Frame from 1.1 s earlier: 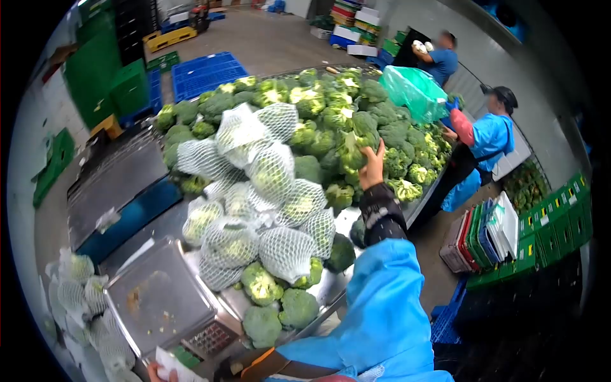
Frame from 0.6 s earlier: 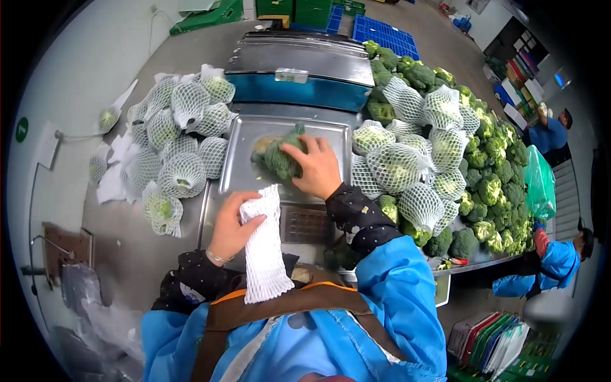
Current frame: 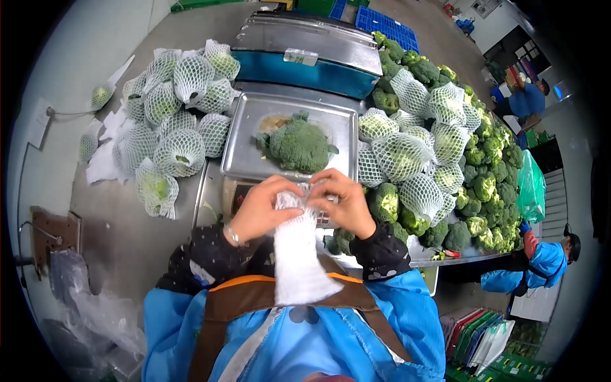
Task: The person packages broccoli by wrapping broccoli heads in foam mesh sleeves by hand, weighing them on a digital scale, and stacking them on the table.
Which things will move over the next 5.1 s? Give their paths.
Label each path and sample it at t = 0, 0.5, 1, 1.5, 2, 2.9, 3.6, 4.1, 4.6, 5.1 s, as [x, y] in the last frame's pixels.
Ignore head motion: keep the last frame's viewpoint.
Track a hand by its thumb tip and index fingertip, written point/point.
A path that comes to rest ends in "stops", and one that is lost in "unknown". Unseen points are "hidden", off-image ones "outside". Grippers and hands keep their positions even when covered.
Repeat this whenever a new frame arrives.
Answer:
broccoli head: [299, 145] [299, 145] [299, 145] [303, 140] [297, 242] [459, 164] [442, 162] stops
white foam mesh sleeve: [299, 248] [350, 218] [324, 216] [299, 162] [290, 237] [455, 164] [441, 162] stops
broccoli head: [457, 236] [457, 236] [457, 236] [457, 236] [457, 236] [457, 236] [472, 219] [299, 139] [287, 145] [287, 145]
white foam mesh sleeve: hidden hidden hidden hidden hidden hidden hidden hidden [97, 166] [83, 166]
left hand: [296, 210]/[296, 188] [329, 185]/[328, 163] [287, 212]/[312, 202] [266, 142]/[264, 133] [278, 193]/[298, 196] [378, 195]/[385, 195] [300, 194]/[302, 195] [146, 201]/[145, 199] [110, 177]/[103, 167] [78, 164]/[73, 166]
right hand: [310, 206]/[312, 192] [368, 148]/[362, 145] [364, 213]/[340, 186] [329, 176]/[339, 154] [339, 227]/[332, 216] [477, 183]/[468, 173] [482, 220]/[479, 214] [312, 131]/[312, 114] [341, 140]/[345, 127] [352, 168]/[357, 157]

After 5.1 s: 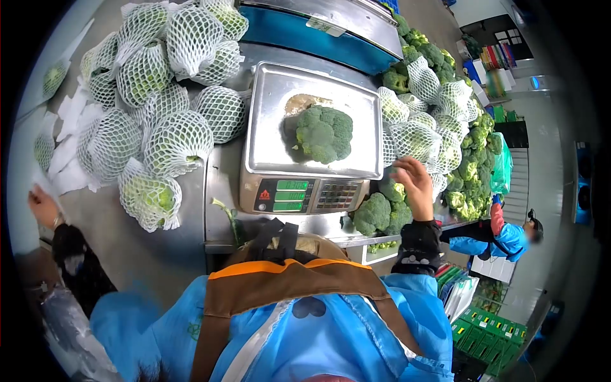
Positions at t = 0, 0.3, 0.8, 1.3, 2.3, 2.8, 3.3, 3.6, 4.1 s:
broccoli head: [324, 134] [312, 134] [432, 204] hidden hidden hidden hidden hidden hidden
white foam mesh sleeve: [43, 183] [87, 233] [307, 251] [339, 225] [330, 221] [341, 229] [424, 244] [438, 250] [436, 248]
broccoli head: hidden hidden hidden hidden [466, 163] [419, 133] [380, 147] stops
left hand: [38, 185]/[32, 189] [40, 233]/[27, 212] [297, 247]/[291, 238] [333, 224]/[330, 213] [323, 222]/[318, 212] [333, 229]/[330, 215] [401, 220]/[405, 206] [412, 216]/[409, 207] [403, 212]/[409, 204]
right hand: [400, 171]/[401, 158] [325, 166]/[357, 119] [443, 223]/[456, 209] [456, 210]/[457, 211] [466, 168]/[475, 162] [430, 150]/[451, 138] [421, 222]/[430, 201] [444, 206]/[443, 198] [448, 226]/[434, 198]

